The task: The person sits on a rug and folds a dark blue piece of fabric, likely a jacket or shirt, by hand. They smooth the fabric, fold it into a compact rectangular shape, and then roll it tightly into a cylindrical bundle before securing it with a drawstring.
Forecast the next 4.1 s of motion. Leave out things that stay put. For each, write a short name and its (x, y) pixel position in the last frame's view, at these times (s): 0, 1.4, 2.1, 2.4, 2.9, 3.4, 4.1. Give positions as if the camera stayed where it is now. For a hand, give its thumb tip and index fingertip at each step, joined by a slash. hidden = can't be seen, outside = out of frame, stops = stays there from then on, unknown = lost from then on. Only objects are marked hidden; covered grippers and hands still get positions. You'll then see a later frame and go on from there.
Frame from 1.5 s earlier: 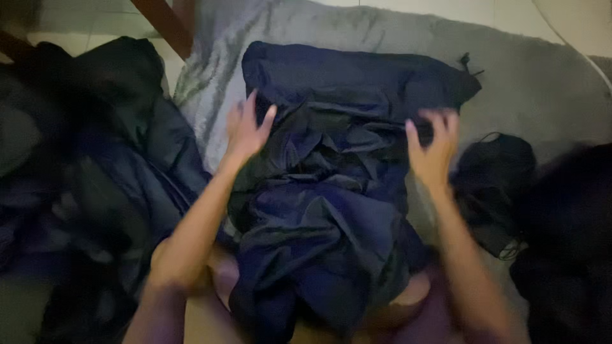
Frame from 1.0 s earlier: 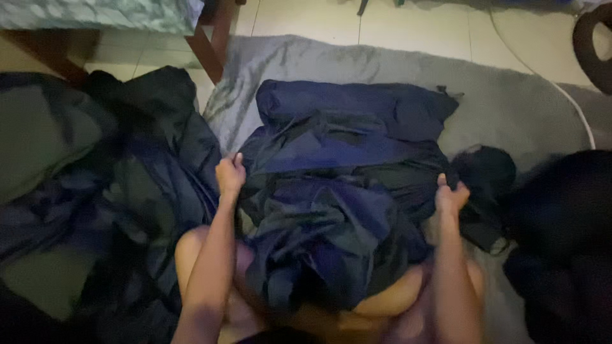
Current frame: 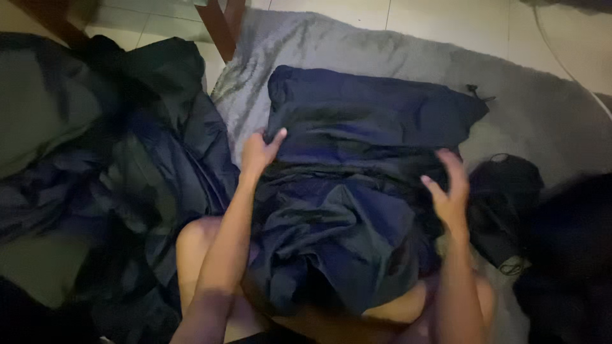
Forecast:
dark blue jacket: (354, 177) (344, 168) (349, 177) (351, 176) (359, 166) stops
left hand: (287, 131)/(273, 136) (275, 120)/(269, 111) (268, 134)/(262, 112) (273, 122)/(273, 104) (303, 161)/(332, 142) (303, 142)/(296, 112) (304, 133)/(302, 82)
right hand: (426, 176)/(437, 155) (321, 106)/(325, 80) (441, 207)/(439, 199) (464, 155)/(469, 153) (478, 82)/(505, 75) (429, 145)/(456, 123) (416, 158)/(443, 123)

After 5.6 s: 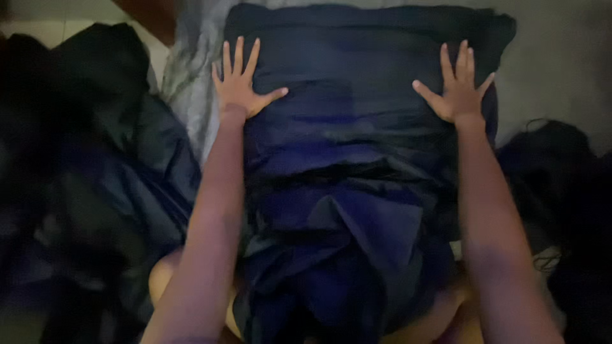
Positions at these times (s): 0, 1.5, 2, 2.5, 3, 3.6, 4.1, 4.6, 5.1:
dark blue jacket: (354, 167) (355, 189) (354, 168) (353, 193) (352, 302) (355, 218) (346, 311) (349, 235) outside
left hand: (289, 91)/(258, 41) (266, 169)/(250, 141) (284, 212)/(288, 188) (305, 309)/(305, 278) outside (308, 253)/(312, 228) (174, 286)/(160, 261) (207, 288)/(203, 267) outside
right hand: (413, 85)/(443, 45) (420, 201)/(426, 172) (416, 209)/(404, 187) (379, 270)/(384, 247) (444, 273)/(463, 242) (375, 309)/(347, 277) (369, 342)/(414, 280) (468, 256)/(473, 239) outside

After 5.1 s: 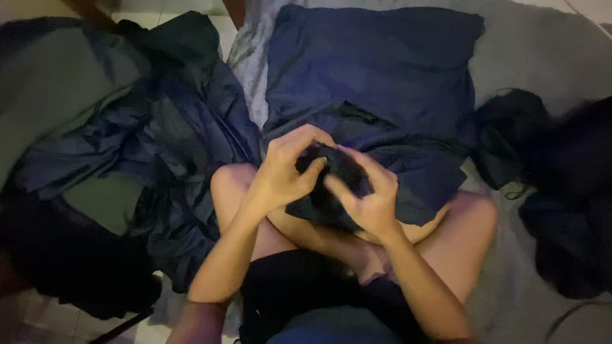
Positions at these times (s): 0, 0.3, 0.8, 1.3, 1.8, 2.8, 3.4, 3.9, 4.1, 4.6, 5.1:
dark blue jacket: (368, 119) (367, 121) (368, 123) (378, 129) (382, 130) (376, 119) (370, 115) (362, 111) (365, 114) (364, 113) (367, 117)
left hand: (321, 157)/(336, 145) (322, 183)/(338, 174) (299, 107)/(273, 94) (330, 121)/(348, 104) (332, 109)/(336, 105) (321, 61)/(320, 64) (313, 47)/(314, 43) (313, 47)/(304, 65) (309, 43)/(296, 63) (326, 70)/(319, 82) (306, 50)/(305, 60)
right hand: (328, 180)/(340, 149) (341, 201)/(336, 176) (433, 213)/(390, 206) (371, 157)/(373, 154) (308, 76)/(315, 61) (337, 62)/(346, 74) (333, 47)/(344, 61) (321, 44)/(340, 54) (331, 45)/(343, 57) (330, 46)/(344, 62) (333, 83)/(336, 88)

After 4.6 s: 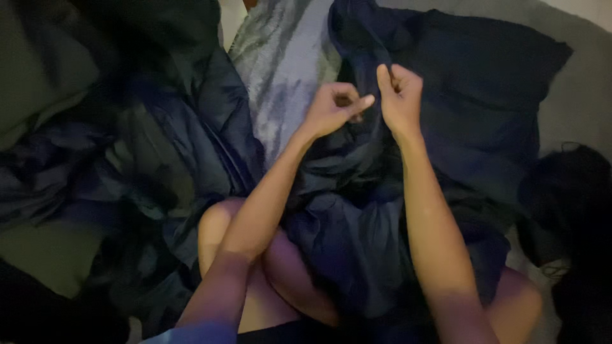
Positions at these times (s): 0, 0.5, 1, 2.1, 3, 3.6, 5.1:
dark blue jacket: (413, 167) (410, 163) (410, 165) (419, 176) (420, 178) (421, 185) (419, 183)
left hand: (372, 101)/(358, 113) (345, 61)/(341, 74) (363, 102)/(355, 109) (358, 132)/(344, 133) (334, 143)/(325, 165) (330, 143)/(330, 156) (333, 148)/(324, 151)
right hand: (382, 65)/(397, 91) (369, 105)/(373, 113) (378, 94)/(374, 97) (374, 100)/(376, 110) (359, 134)/(356, 148) (353, 154)/(380, 149) (348, 158)/(354, 154)

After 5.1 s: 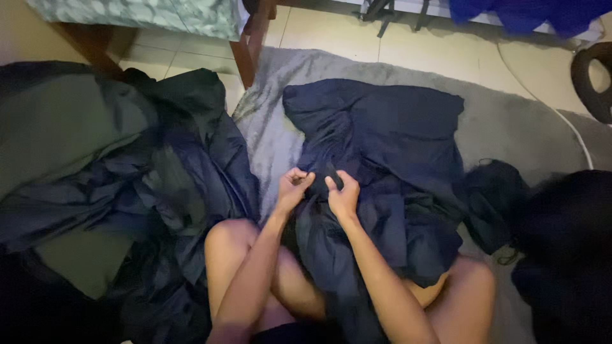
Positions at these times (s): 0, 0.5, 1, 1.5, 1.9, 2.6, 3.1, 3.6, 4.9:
left hand: (313, 174)/(307, 177) (303, 173)/(307, 179) (315, 181)/(310, 178) (309, 172)/(308, 173) (321, 193)/(325, 183) (315, 174)/(312, 178) (312, 170)/(296, 164) (314, 171)/(308, 186) (324, 175)/(318, 181)
right hand: (325, 177)/(329, 174) (317, 179)/(318, 179) (308, 173)/(318, 168) (313, 183)/(320, 179) (326, 168)/(328, 166) (332, 171)/(336, 169) (324, 165)/(327, 166) (311, 185)/(323, 178) (326, 176)/(326, 175)

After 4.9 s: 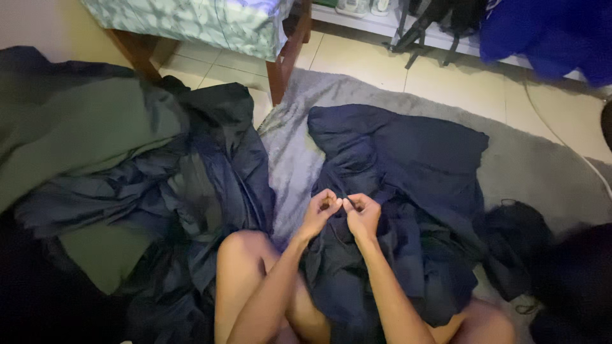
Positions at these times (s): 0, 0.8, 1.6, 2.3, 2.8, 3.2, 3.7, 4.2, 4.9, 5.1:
left hand: (342, 199)/(336, 204) (349, 222)/(341, 210) (334, 208)/(316, 194) (347, 229)/(337, 231) (351, 230)/(354, 213) (332, 194)/(331, 201) (321, 183)/(321, 187) (343, 196)/(336, 205) (369, 245)/(360, 207) (365, 221)/(353, 222)
right hand: (344, 200)/(345, 199) (351, 195)/(362, 180) (328, 239)/(328, 222) (341, 245)/(362, 249) (353, 212)/(362, 207) (364, 200)/(370, 195) (346, 201)/(350, 198) (356, 200)/(369, 196) (374, 178)/(361, 179) (378, 188)/(375, 186)

